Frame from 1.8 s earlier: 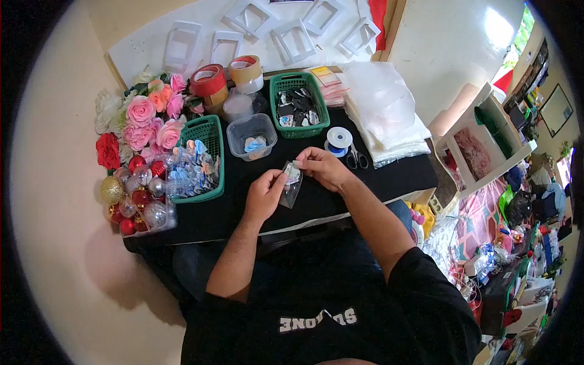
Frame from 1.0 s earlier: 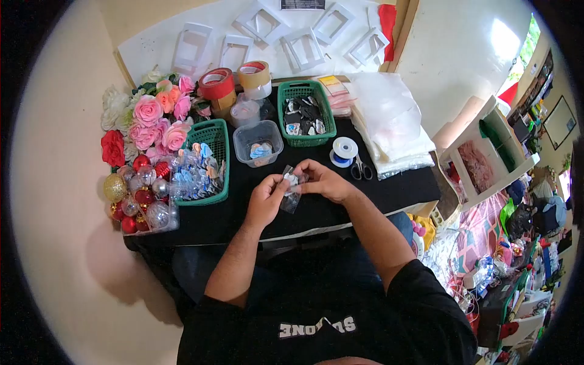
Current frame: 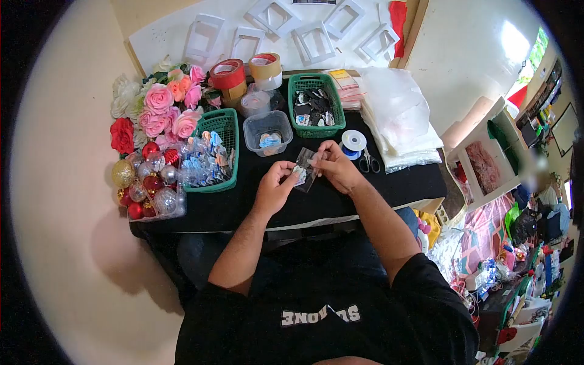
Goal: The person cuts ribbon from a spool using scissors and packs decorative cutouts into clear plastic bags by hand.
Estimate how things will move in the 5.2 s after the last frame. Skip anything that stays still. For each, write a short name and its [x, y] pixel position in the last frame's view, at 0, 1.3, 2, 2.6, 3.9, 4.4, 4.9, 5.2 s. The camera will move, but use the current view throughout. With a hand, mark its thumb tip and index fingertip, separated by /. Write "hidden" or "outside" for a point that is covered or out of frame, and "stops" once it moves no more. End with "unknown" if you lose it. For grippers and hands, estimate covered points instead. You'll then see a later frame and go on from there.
black-handled scissors: [368, 160] [381, 170] [372, 193] [339, 200] [337, 197] [333, 197] stops
left hand: [298, 174]/[296, 168] [363, 166]/[355, 164] [316, 190]/[312, 186] [310, 190]/[304, 187] stops
right hand: [313, 164]/[317, 154] [376, 179]/[381, 176] [369, 199]/[373, 189] [336, 196]/[333, 202] [335, 191]/[328, 194] [331, 194]/[326, 198] stops

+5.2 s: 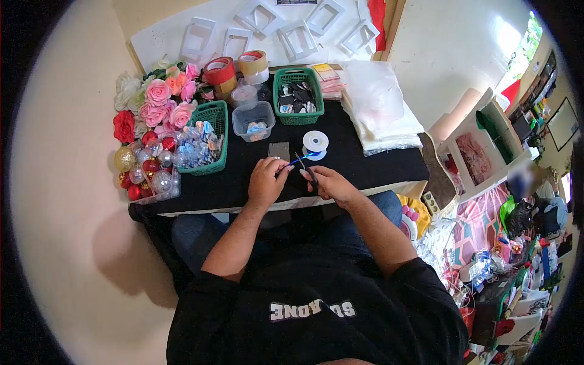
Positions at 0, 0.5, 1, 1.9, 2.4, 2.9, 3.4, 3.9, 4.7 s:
white spool of blue ribbon: [315, 145] [315, 145] [315, 145] [315, 145] [315, 145] [315, 142] [338, 127] stops
black-handled scissors: [308, 174] [309, 174] [309, 173] [308, 175] [350, 145] stops
short piece of blue ribbon: hidden hidden hidden [291, 163] [288, 161] [287, 161] [287, 161] [309, 154] [309, 155]
left hand: [290, 169]/[286, 166] [290, 169]/[286, 166] [289, 168]/[285, 165] [287, 167]/[283, 165] [286, 166]/[282, 165] [286, 166]/[281, 164] [283, 166]/[279, 163] [270, 113]/[265, 112] [259, 124]/[254, 119]
right hand: [306, 171]/[304, 176] [305, 171]/[305, 177] [306, 170]/[306, 177] [303, 174]/[304, 179] [349, 153]/[356, 151] [310, 160]/[311, 147] [288, 161]/[291, 163] [311, 150]/[313, 150] [309, 151]/[311, 151]

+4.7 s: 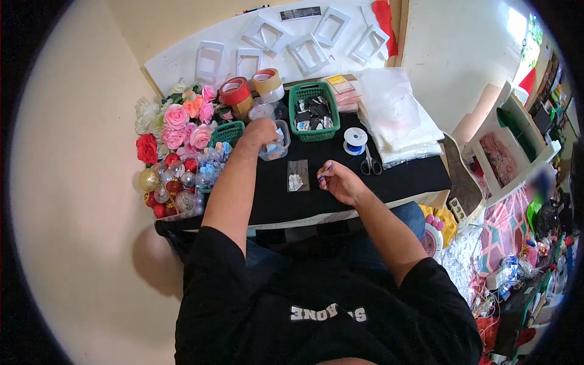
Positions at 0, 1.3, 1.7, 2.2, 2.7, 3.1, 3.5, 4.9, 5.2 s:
clear plastic bag with cutout: [297, 175] [297, 175] [297, 175] [297, 175] [297, 175] [299, 169] [286, 168] [286, 172] [288, 173]
short piece of blue ribbon: [325, 172] [293, 180] [291, 176] [292, 178] [315, 165] [309, 155] [305, 167] [287, 166] [287, 167]
small blue paper cutout tag: [274, 144] [290, 176] [289, 177] [290, 180] [306, 171] [310, 169] [305, 176] [297, 175] [297, 175]
left hand: [277, 142]/[271, 138] [289, 180]/[293, 176] [290, 181]/[294, 174] [293, 182]/[294, 174] [290, 179]/[282, 172] [297, 178]/[287, 166] [286, 173]/[278, 162] stops
right hand: [325, 169]/[327, 168] [297, 186]/[298, 179] [297, 186]/[297, 177] [297, 182]/[297, 175] [311, 167]/[315, 168] [312, 161]/[312, 160] [304, 169]/[303, 167] [295, 168]/[296, 170] [294, 168]/[294, 168]

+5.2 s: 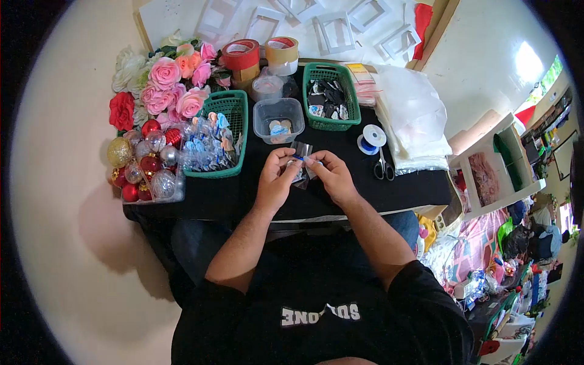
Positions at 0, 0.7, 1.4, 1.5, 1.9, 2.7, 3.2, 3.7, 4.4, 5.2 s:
clear plastic bag with cutout: [300, 166] [304, 166] [307, 170] [306, 170] [306, 170] [306, 171] [306, 166] [304, 168] [306, 169] [301, 179]
left hand: [298, 162]/[295, 153] [297, 165]/[298, 156] [299, 163]/[301, 161] [298, 162]/[302, 160] [298, 160]/[302, 157] [298, 165]/[306, 158] [298, 162]/[298, 157] [298, 162]/[301, 161] [301, 162]/[303, 159] [300, 164]/[302, 164]

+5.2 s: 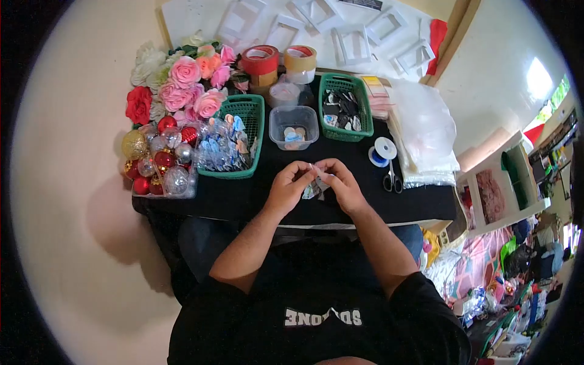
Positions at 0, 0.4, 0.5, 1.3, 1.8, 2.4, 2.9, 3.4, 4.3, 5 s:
small blue paper cutout tag: [322, 183] [327, 185] [326, 183] [327, 176] [334, 172] [334, 173] [326, 181] [324, 182] [331, 172] [331, 173]

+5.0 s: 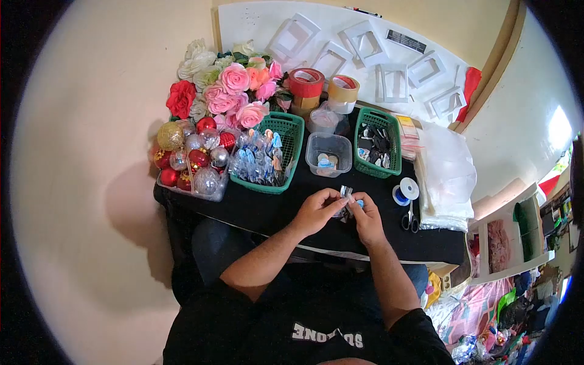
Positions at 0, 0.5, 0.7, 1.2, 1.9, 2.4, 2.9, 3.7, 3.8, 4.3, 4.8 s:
clear plastic bag with cutout: [345, 204] [341, 211] [347, 208] [296, 135] [267, 137] hidden hidden hidden hidden hidden hidden
small blue paper cutout tag: [358, 204] [348, 213] [351, 213] hidden hidden hidden hidden hidden hidden hidden hidden
left hand: [344, 200]/[344, 200] [344, 206]/[342, 205] [346, 207]/[343, 204] [168, 297]/[179, 287] [152, 273]/[170, 272] [241, 256]/[253, 241] [268, 229]/[215, 262] [337, 247]/[340, 239] [337, 241]/[336, 234] [332, 227]/[330, 224] [333, 226]/[330, 223]
right hand: [350, 200]/[347, 201] [347, 202]/[346, 197] [351, 201]/[350, 197] [302, 124]/[296, 116] [280, 144]/[268, 135] [283, 136]/[274, 129] [287, 166]/[275, 157] [281, 141]/[264, 133] [283, 140]/[265, 132] [280, 141]/[263, 130] [271, 148]/[263, 131]

